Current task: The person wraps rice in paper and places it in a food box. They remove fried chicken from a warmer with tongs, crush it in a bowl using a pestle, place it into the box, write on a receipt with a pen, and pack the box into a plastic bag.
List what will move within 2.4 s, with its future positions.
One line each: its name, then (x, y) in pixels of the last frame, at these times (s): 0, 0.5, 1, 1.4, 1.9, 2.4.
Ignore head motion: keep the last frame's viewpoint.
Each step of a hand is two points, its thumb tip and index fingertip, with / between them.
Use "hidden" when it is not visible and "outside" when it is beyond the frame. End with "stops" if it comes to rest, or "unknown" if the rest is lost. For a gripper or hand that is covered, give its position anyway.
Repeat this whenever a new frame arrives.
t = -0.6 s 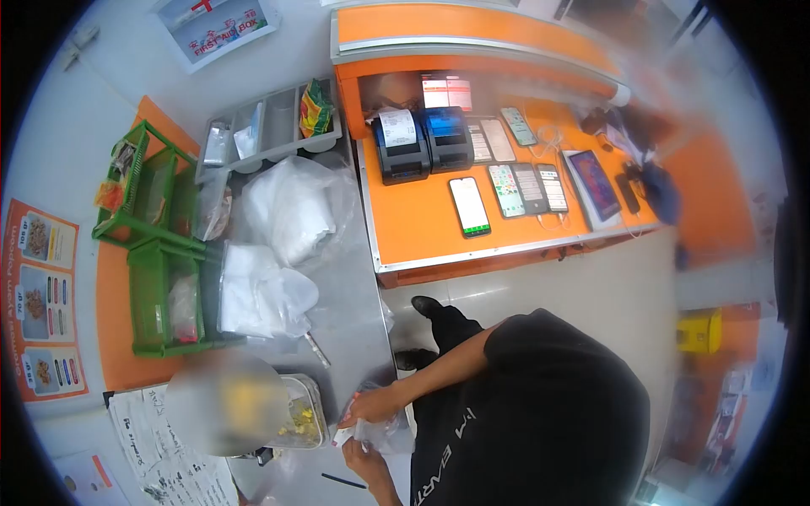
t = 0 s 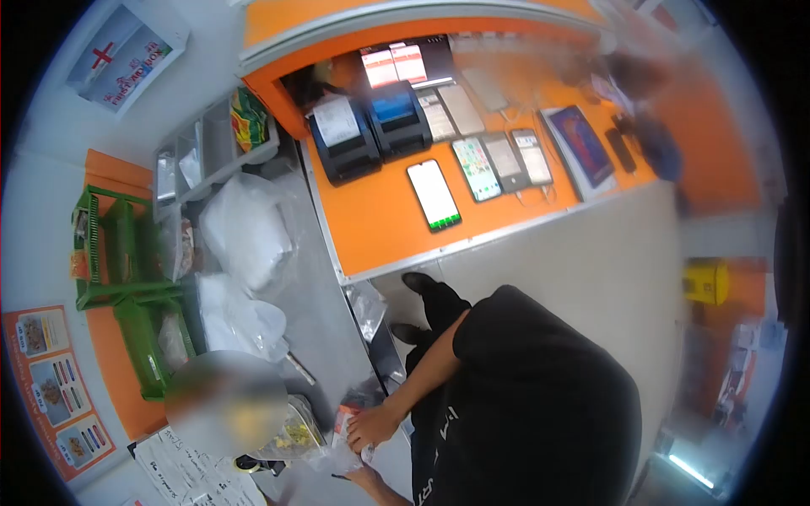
clear plastic bag: (351, 440) (338, 440) (335, 445) (339, 439) (361, 433) (363, 428)
left hand: (349, 447)/(341, 445) (347, 435)/(347, 427) (339, 434)/(338, 428) (350, 432)/(345, 428) (363, 430)/(352, 427) (359, 429)/(353, 427)
right hand: (376, 448)/(362, 450) (335, 425)/(337, 418) (345, 435)/(340, 432) (345, 431)/(341, 427) (348, 422)/(350, 420) (343, 427)/(343, 423)

